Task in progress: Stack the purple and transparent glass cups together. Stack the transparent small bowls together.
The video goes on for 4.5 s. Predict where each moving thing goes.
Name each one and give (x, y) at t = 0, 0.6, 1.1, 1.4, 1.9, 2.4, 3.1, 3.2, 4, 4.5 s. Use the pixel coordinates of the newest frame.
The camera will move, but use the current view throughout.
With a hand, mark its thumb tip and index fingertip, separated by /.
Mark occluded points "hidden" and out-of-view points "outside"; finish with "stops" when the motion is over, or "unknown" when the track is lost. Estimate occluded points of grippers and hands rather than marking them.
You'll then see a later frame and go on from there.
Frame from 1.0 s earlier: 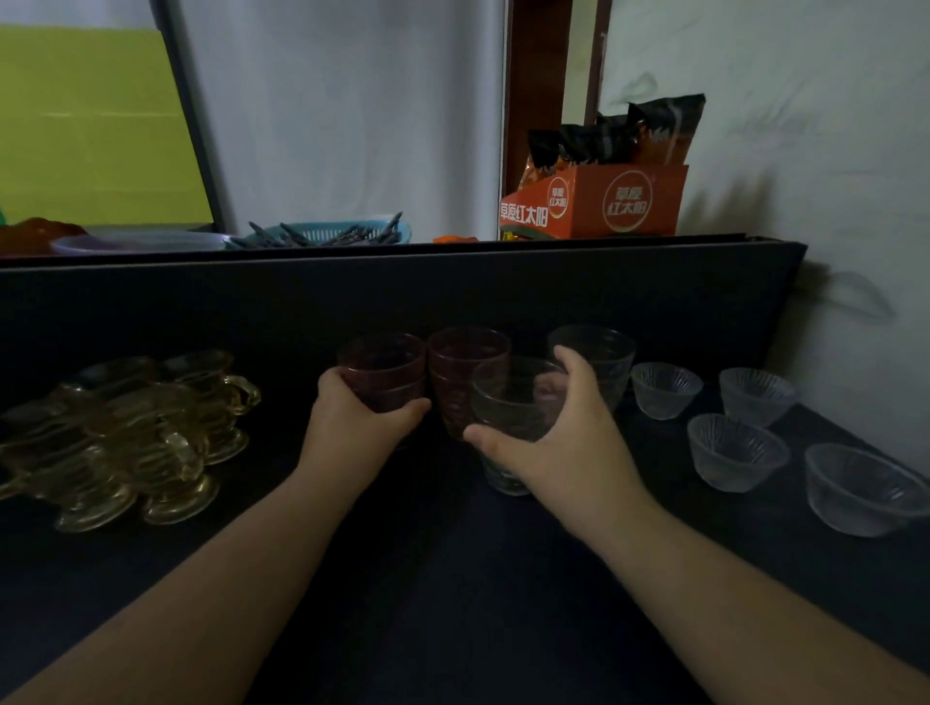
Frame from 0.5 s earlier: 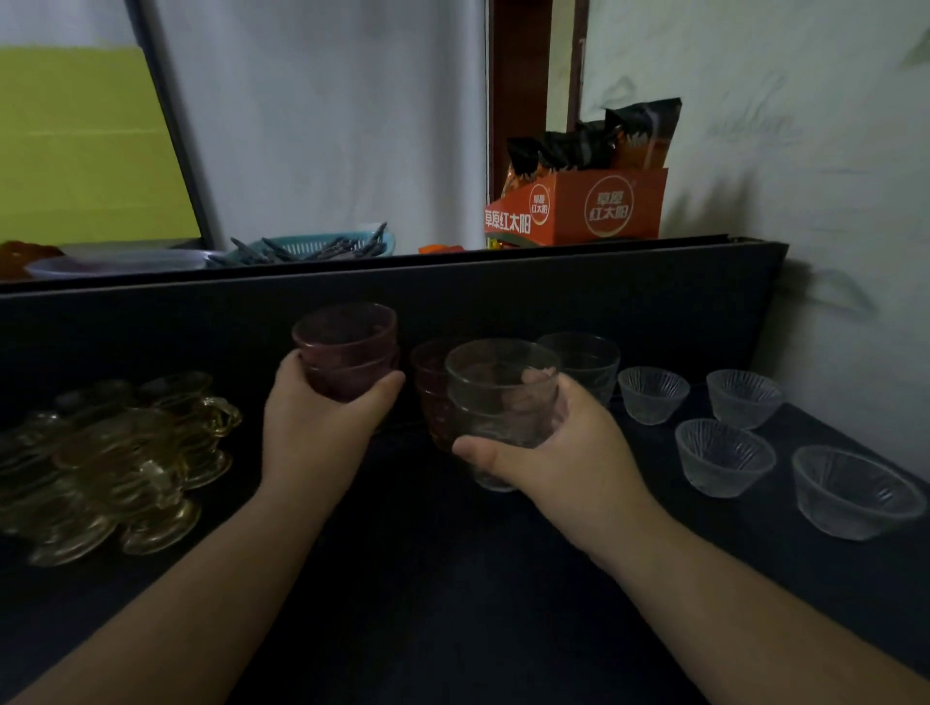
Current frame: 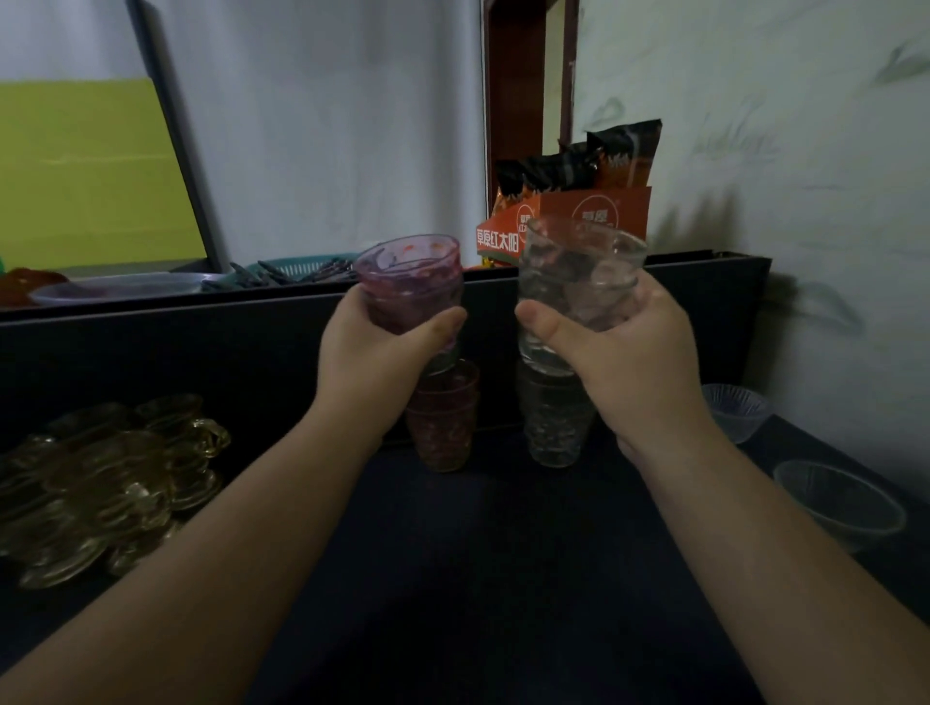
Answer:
purple glass cup: (414, 295) (432, 355) (420, 369) (370, 380) (316, 378) (306, 378) (299, 383) stops
purple glass cup: (443, 417) (443, 417) (443, 417) (443, 417) (316, 441) stops
transparent glass cup: (573, 288) (575, 313) (549, 347) (504, 371) (401, 373) (387, 369) stops
transparent glass cup: (555, 416) (555, 416) (555, 416) (555, 416) (386, 451) (378, 436) (395, 425) stops
small transparent bowl: (707, 472) (707, 472) (707, 472) (707, 472) (707, 472) (707, 472) (707, 472) (707, 472) (673, 398) (639, 396)
small transparent bowl: (840, 503) (840, 503) (840, 503) (840, 503) (840, 503) (840, 503) (840, 503) (840, 503) (810, 405) (709, 382)
small transparent bowl: (735, 411) (735, 411) (735, 411) (735, 411) (735, 411) (735, 411) (735, 411) (735, 411) (735, 411) (704, 419)
left hand: (460, 315)/(422, 287) (477, 378)/(429, 342) (460, 384)/(415, 355) (404, 396)/(363, 368) (339, 445)/(300, 410) (339, 449)/(282, 414) (646, 500)/(594, 387) (713, 507)/(672, 398) (708, 407)/(702, 355) (672, 398)/(659, 367)
right hand: (522, 307)/(562, 277) (531, 322)/(573, 294) (509, 365)/(546, 332) (466, 399)/(502, 365) (359, 431)/(412, 370) (353, 437)/(403, 379) (717, 478)/(732, 381) (777, 512)/(782, 410) (792, 431)/(776, 354) (697, 389)/(703, 346)

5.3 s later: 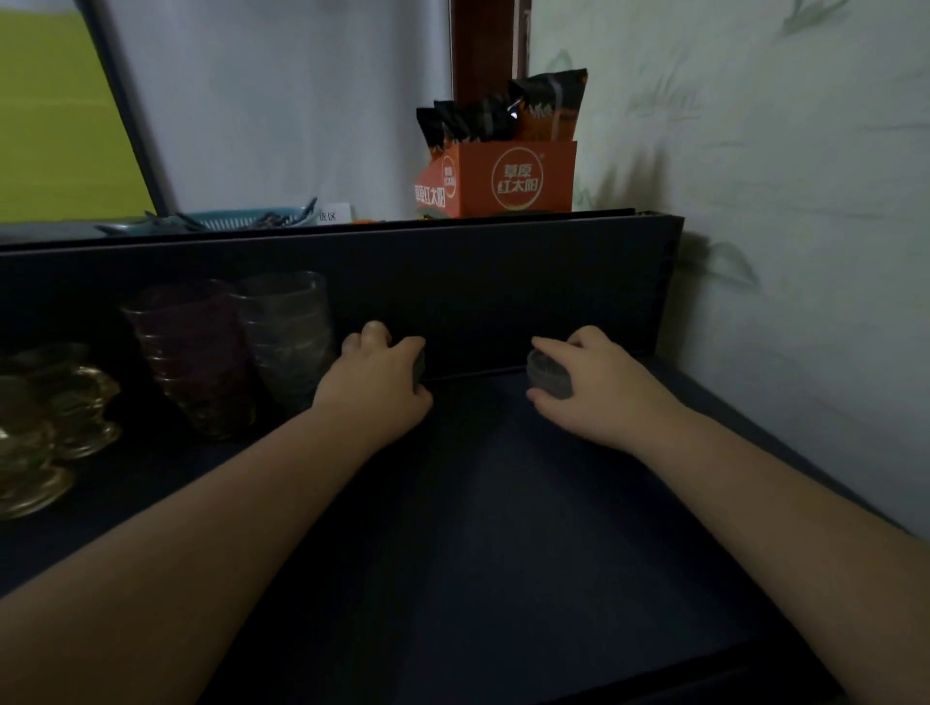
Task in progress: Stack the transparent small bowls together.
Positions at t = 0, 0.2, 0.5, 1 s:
small transparent bowl: (417, 363) (415, 364) (391, 375) (391, 375)
small transparent bowl: (549, 368) (522, 359) (419, 294) (383, 346)
small transparent bowl: (417, 376) (414, 380) (391, 391) (391, 391)
small transparent bowl: (549, 382) (522, 374) (417, 310) (381, 361)
left hand: (429, 388)/(423, 329) (428, 393)/(416, 318) (363, 422)/(353, 339) (247, 439)/(241, 354)
right hand: (526, 389)/(533, 330) (494, 383)/(507, 318) (384, 316)/(413, 252) (349, 371)/(386, 316)

